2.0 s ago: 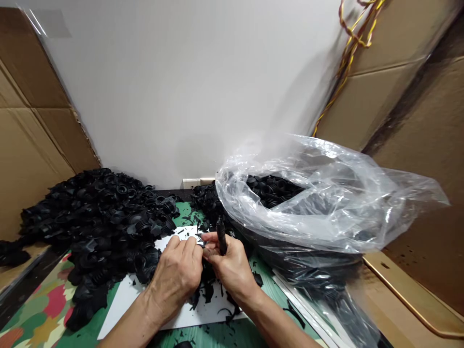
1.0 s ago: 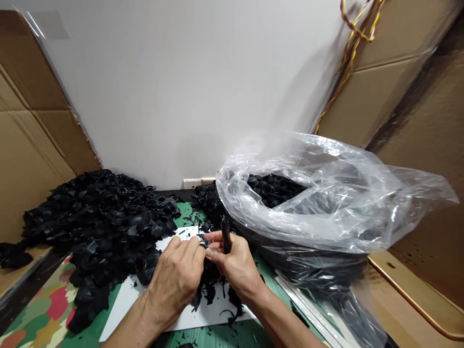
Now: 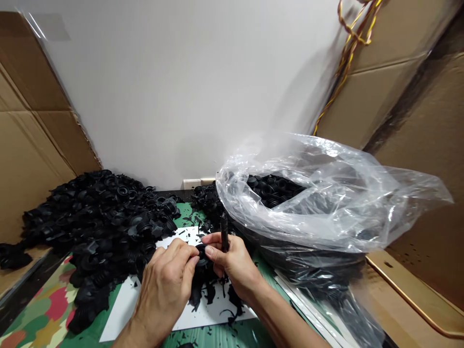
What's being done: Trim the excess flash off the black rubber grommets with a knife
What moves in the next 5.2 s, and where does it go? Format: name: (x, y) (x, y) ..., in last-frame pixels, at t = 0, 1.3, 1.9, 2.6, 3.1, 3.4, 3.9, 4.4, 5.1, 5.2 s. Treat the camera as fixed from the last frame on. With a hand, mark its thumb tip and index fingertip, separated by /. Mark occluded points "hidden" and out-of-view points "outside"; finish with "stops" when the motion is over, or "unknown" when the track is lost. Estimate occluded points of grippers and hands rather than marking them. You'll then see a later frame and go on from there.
black-handled trimming knife: (225, 235) (227, 234) (226, 234) (226, 234) (225, 234) (220, 238) (219, 242) (218, 237) (217, 241) (216, 241)
black ribbed rubber grommet: (202, 252) (203, 254) (204, 254) (202, 254) (200, 253) (197, 255) (194, 260) (195, 255) (189, 253) (189, 254)
left hand: (193, 255)/(199, 259) (191, 252)/(195, 263) (194, 254)/(198, 267) (180, 238)/(176, 259) (194, 245)/(193, 260) (189, 246)/(187, 264) (180, 248)/(175, 265) (198, 264)/(198, 241) (191, 259)/(190, 246) (191, 257)/(189, 248)
right hand: (204, 248)/(205, 242) (205, 248)/(207, 241) (205, 248)/(205, 243) (207, 248)/(207, 241) (205, 248)/(206, 240) (200, 251)/(201, 247) (195, 252)/(200, 250) (196, 246)/(200, 248) (194, 250)/(204, 257) (192, 250)/(203, 258)

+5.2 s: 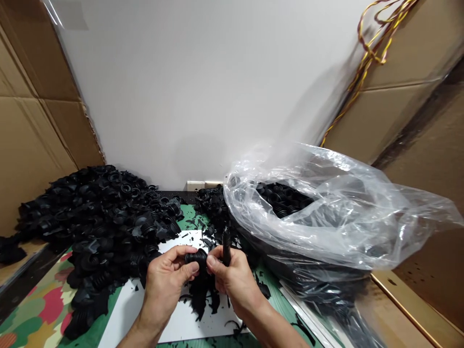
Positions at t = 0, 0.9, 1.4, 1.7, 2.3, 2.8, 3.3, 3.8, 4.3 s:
black-handled trimming knife: (226, 246) (244, 255) (238, 251) (238, 253) (244, 244) (232, 251) (249, 234) (214, 249) (223, 240)
black ribbed rubber grommet: (197, 259) (195, 262) (195, 262) (196, 264) (196, 265) (195, 268) (201, 270) (194, 261) (198, 255)
left hand: (200, 262)/(197, 253) (196, 264)/(197, 259) (195, 266)/(199, 261) (195, 266)/(200, 265) (198, 268)/(199, 263) (200, 271)/(203, 269) (202, 273)/(202, 270) (198, 265)/(196, 256) (196, 262)/(193, 250)
right hand: (202, 255)/(211, 264) (218, 255)/(217, 254) (212, 256)/(211, 255) (213, 259)/(211, 260) (224, 248)/(220, 247) (213, 259)/(210, 261) (231, 235)/(229, 237) (205, 257)/(207, 263) (206, 251)/(216, 258)

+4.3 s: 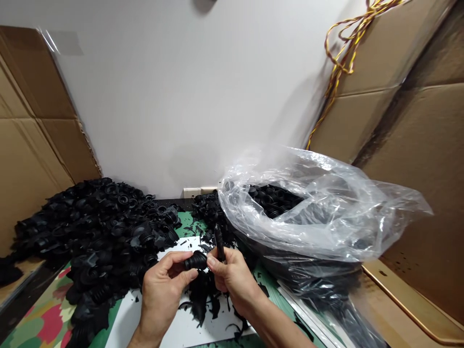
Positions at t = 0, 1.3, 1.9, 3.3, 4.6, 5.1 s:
black-handled trimming knife: (220, 245) (224, 245) (223, 245) (233, 245) (234, 269) (259, 240)
black ribbed rubber grommet: (196, 261) (198, 260) (201, 262) (192, 269) (192, 272) (186, 267)
left hand: (195, 268)/(192, 256) (196, 265)/(192, 254) (203, 271)/(203, 251) (195, 268)/(196, 266) (201, 271)/(203, 274) (192, 266)/(192, 265)
right hand: (204, 256)/(214, 264) (206, 258)/(211, 262) (208, 257)/(214, 263) (212, 253)/(210, 252) (211, 264)/(207, 273) (228, 241)/(229, 245)

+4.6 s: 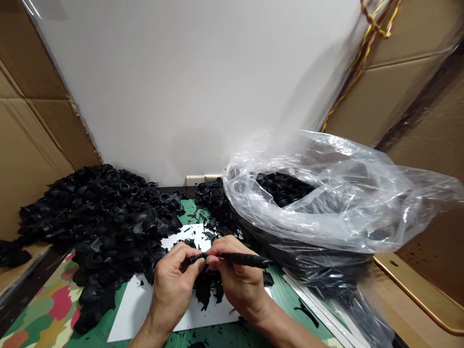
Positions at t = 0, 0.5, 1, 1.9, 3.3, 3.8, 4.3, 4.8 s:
black-handled trimming knife: (238, 258) (266, 229) (233, 262) (231, 295) (192, 256) (214, 243) (222, 230) (229, 227)
black ribbed rubber grommet: (194, 259) (187, 255) (182, 282) (180, 345) (160, 273) (195, 260) (199, 244) (203, 242)
left hand: (203, 258)/(205, 261) (194, 254)/(194, 252) (191, 283)/(190, 278) (184, 336)/(184, 338) (158, 286)/(160, 266) (193, 272)/(196, 239) (204, 255)/(204, 241) (207, 248)/(207, 240)
right hand: (214, 252)/(209, 262) (232, 229)/(232, 233) (201, 274)/(202, 272) (200, 292)/(196, 301) (166, 277)/(178, 286) (198, 249)/(209, 261) (209, 237)/(209, 251) (211, 243)/(218, 249)

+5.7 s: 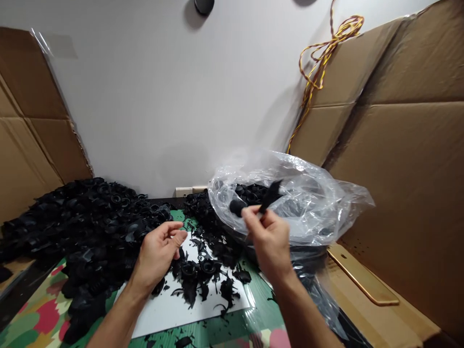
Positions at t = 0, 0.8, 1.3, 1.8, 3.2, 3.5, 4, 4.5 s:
black-handled trimming knife: (268, 198) (268, 205) (233, 226) (223, 243) (201, 246) (225, 228) (223, 234) (206, 247)
black ribbed rubber grommet: hidden (201, 214) (192, 247) (187, 250) (199, 268) (198, 260) (190, 249) (191, 249)
left hand: (189, 233)/(187, 229) (199, 213)/(196, 223) (188, 240)/(188, 247) (190, 250)/(189, 253) (201, 275)/(198, 282) (200, 265)/(197, 269) (191, 252)/(192, 249) (190, 248)/(185, 236)
right hand: (242, 208)/(242, 215) (249, 203)/(237, 207) (211, 226)/(204, 230) (196, 244)/(195, 247) (209, 243)/(208, 248) (219, 228)/(217, 235) (206, 236)/(204, 236) (194, 253)/(195, 255)

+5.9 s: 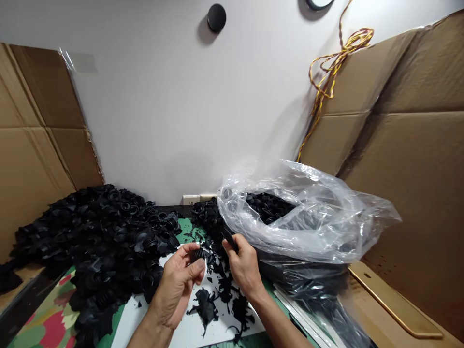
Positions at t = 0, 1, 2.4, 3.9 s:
black-handled trimming knife: (230, 240) (230, 249) (195, 282) (196, 269)
black ribbed rubber grommet: (196, 255) (180, 252) (195, 255) (197, 255)
left hand: (206, 255)/(200, 246) (174, 244)/(187, 244) (193, 248)/(195, 251) (196, 249)/(194, 265)
right hand: (226, 239)/(228, 249) (228, 249)/(222, 240) (207, 266)/(196, 268) (205, 273)/(196, 273)

